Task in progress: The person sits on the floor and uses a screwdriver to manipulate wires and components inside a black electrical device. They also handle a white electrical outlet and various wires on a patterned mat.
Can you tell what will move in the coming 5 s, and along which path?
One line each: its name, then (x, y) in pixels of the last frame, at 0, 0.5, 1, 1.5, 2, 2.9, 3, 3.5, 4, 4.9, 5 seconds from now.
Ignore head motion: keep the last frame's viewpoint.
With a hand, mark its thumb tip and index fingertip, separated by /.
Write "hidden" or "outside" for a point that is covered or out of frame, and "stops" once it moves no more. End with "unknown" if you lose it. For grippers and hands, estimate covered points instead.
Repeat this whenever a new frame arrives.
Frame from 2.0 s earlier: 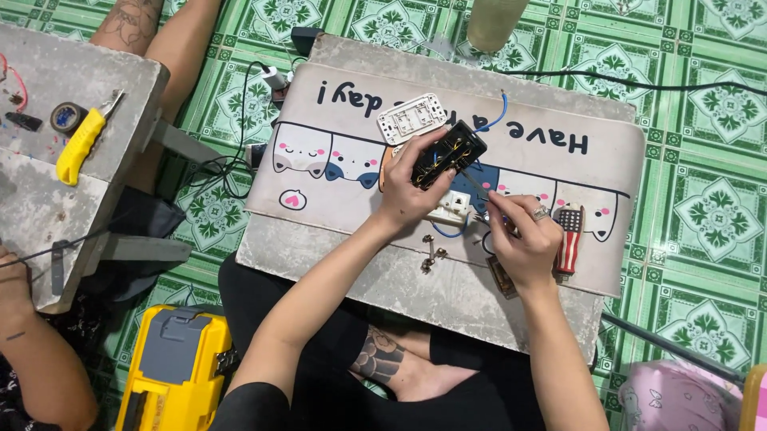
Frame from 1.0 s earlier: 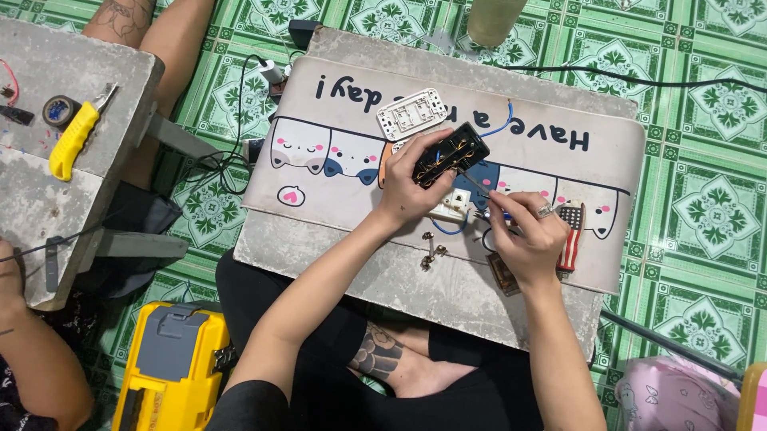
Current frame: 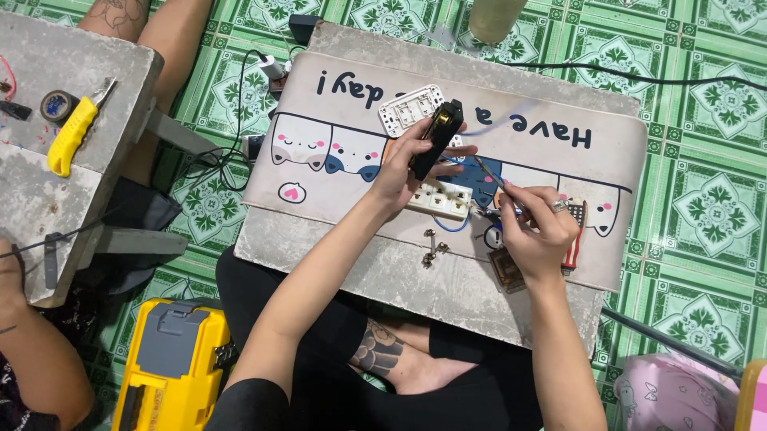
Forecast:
black socket housing with blue wire: (436, 140) (442, 152) (443, 155) (440, 150) (437, 154) (434, 153) (439, 155) (457, 168) (458, 170) (462, 170) (464, 172)
blue-handled screwdriver: (505, 192) (510, 194) (508, 194) (518, 188) (511, 194) (515, 187) (519, 188) (524, 193) (524, 192) (529, 191) (531, 191)
left hand: (432, 143)/(452, 119) (433, 156)/(468, 135) (437, 157)/(470, 140) (428, 153)/(463, 135) (424, 155)/(456, 136) (423, 158)/(450, 141) (429, 161)/(454, 142) (449, 174)/(471, 153) (450, 174)/(472, 158) (459, 180)/(477, 152) (461, 181)/(479, 152)
right hand: (507, 191)/(507, 185) (509, 191)/(511, 185) (505, 190)/(507, 184) (516, 189)/(518, 182) (511, 190)/(509, 186) (520, 187)/(517, 191) (522, 187)/(518, 191) (530, 186)/(519, 190) (533, 183)/(519, 192) stops

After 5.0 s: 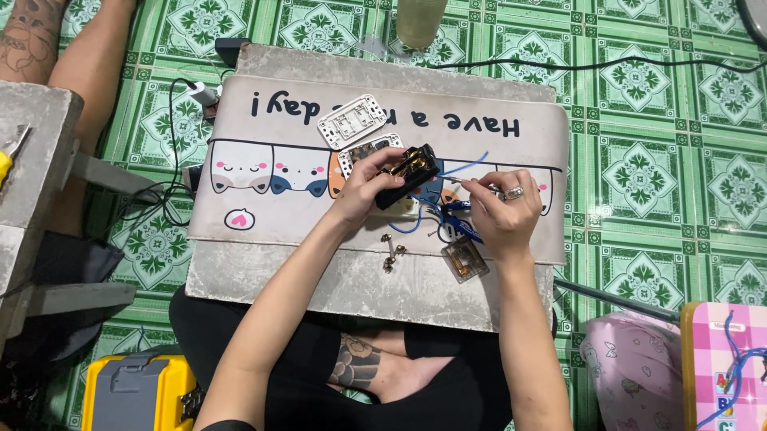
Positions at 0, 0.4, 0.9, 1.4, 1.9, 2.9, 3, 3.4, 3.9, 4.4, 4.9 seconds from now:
black socket housing with blue wire: (407, 176) (402, 169) (397, 162) (404, 168) (410, 175) (415, 191) (415, 191) (386, 156) (388, 152) (401, 164) (409, 170)
blue-handled screwdriver: (472, 186) (465, 185) (446, 189) (450, 192) (455, 194) (465, 198) (465, 198) (472, 166) (447, 186) (450, 195) (443, 193)
left hand: (406, 186)/(418, 155) (397, 174)/(407, 150) (393, 170)/(401, 147) (397, 175)/(402, 147) (411, 186)/(416, 154) (414, 203)/(427, 166) (414, 204)/(426, 167) (381, 162)/(387, 134) (381, 156)/(387, 132) (401, 167)/(399, 134) (405, 171)/(407, 136)
right hand: (478, 176)/(463, 185) (474, 183)/(461, 184) (450, 197)/(441, 190) (449, 194)/(442, 184) (451, 194)/(444, 185) (451, 193)/(445, 184) (452, 193)/(446, 181) (475, 182)/(473, 163) (454, 200)/(455, 183) (444, 198)/(445, 181) (436, 196)/(434, 182)

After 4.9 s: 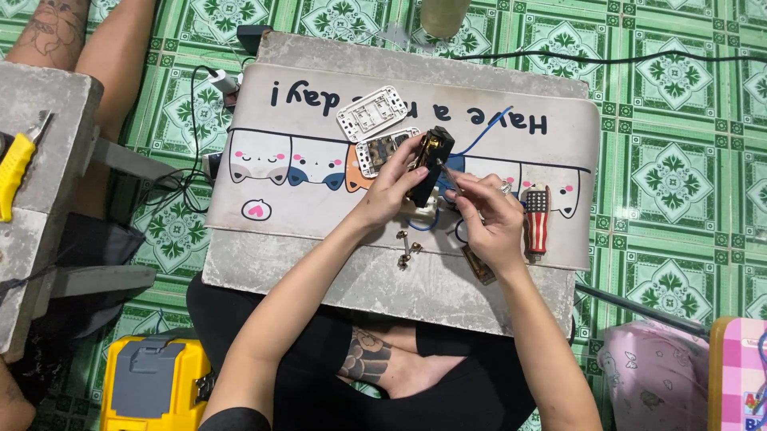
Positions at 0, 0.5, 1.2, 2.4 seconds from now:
black socket housing with blue wire: (429, 166) (424, 160) (425, 159) (417, 149)
blue-handled screwdriver: (465, 192) (454, 196) (450, 200) (464, 187)
left hand: (425, 167)/(429, 130) (422, 163)/(419, 125) (422, 162)/(423, 123) (417, 157)/(411, 112)
right hand: (457, 195)/(456, 179) (449, 196)/(449, 181) (442, 199)/(441, 187) (472, 190)/(462, 183)

